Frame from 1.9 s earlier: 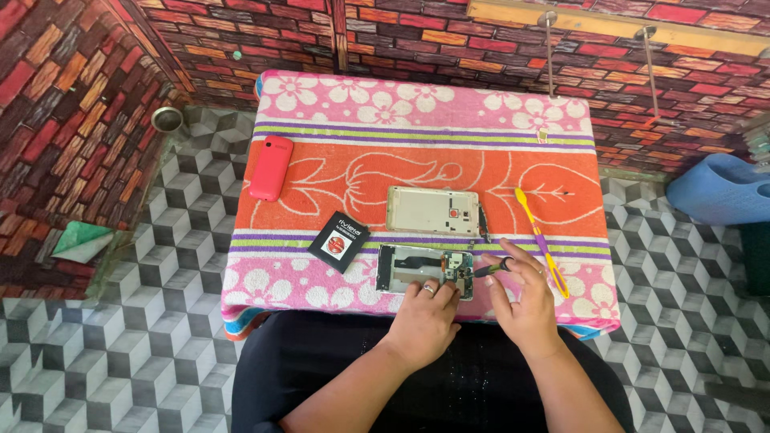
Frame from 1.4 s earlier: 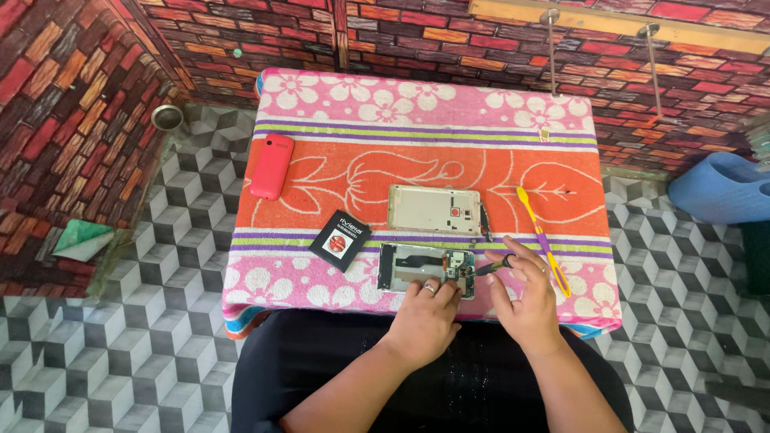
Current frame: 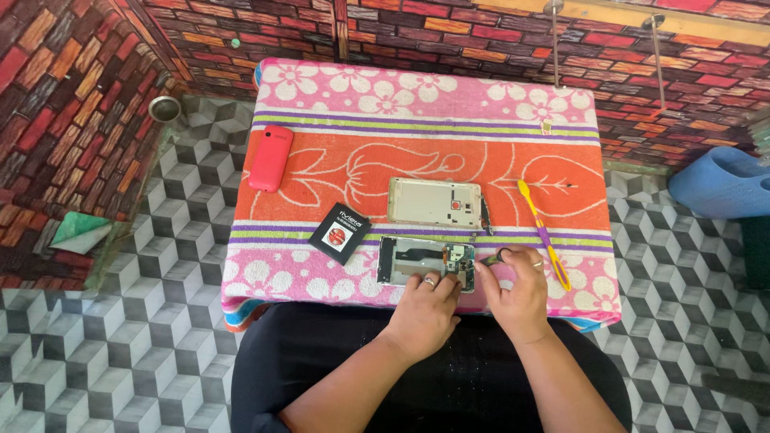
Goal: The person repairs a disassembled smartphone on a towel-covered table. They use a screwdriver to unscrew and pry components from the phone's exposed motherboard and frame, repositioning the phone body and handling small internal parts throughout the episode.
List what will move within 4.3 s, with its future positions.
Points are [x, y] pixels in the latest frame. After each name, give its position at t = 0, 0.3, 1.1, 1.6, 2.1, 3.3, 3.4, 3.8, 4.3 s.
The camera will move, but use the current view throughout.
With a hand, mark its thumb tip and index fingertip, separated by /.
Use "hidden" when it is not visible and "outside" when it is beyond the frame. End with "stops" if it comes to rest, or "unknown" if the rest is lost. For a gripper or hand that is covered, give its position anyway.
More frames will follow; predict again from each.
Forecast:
right hand: [479, 266]/[506, 254] [488, 272]/[510, 255] [481, 264]/[507, 251] [486, 262]/[523, 246] [490, 270]/[514, 253] [492, 267]/[519, 252] [495, 269]/[523, 256] [493, 272]/[519, 255] [493, 269]/[518, 251]

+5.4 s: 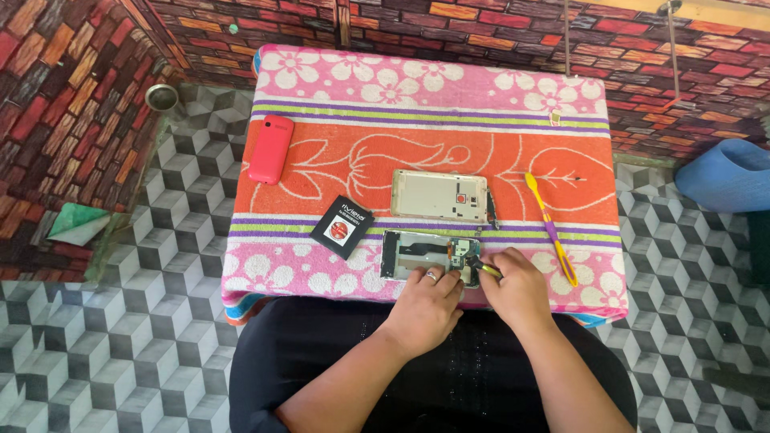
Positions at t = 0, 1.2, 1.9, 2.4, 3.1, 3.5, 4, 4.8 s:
black and yellow-green screwdriver: [485, 268] [479, 267] [473, 274] [522, 254] [501, 256] [500, 257] [504, 258] [503, 245]
right hand: [484, 269]/[487, 261] [478, 271]/[483, 260] [476, 278]/[479, 263] [522, 253]/[527, 234] [500, 265]/[534, 251] [499, 264]/[533, 251] [501, 267]/[536, 252] [516, 243]/[532, 225]

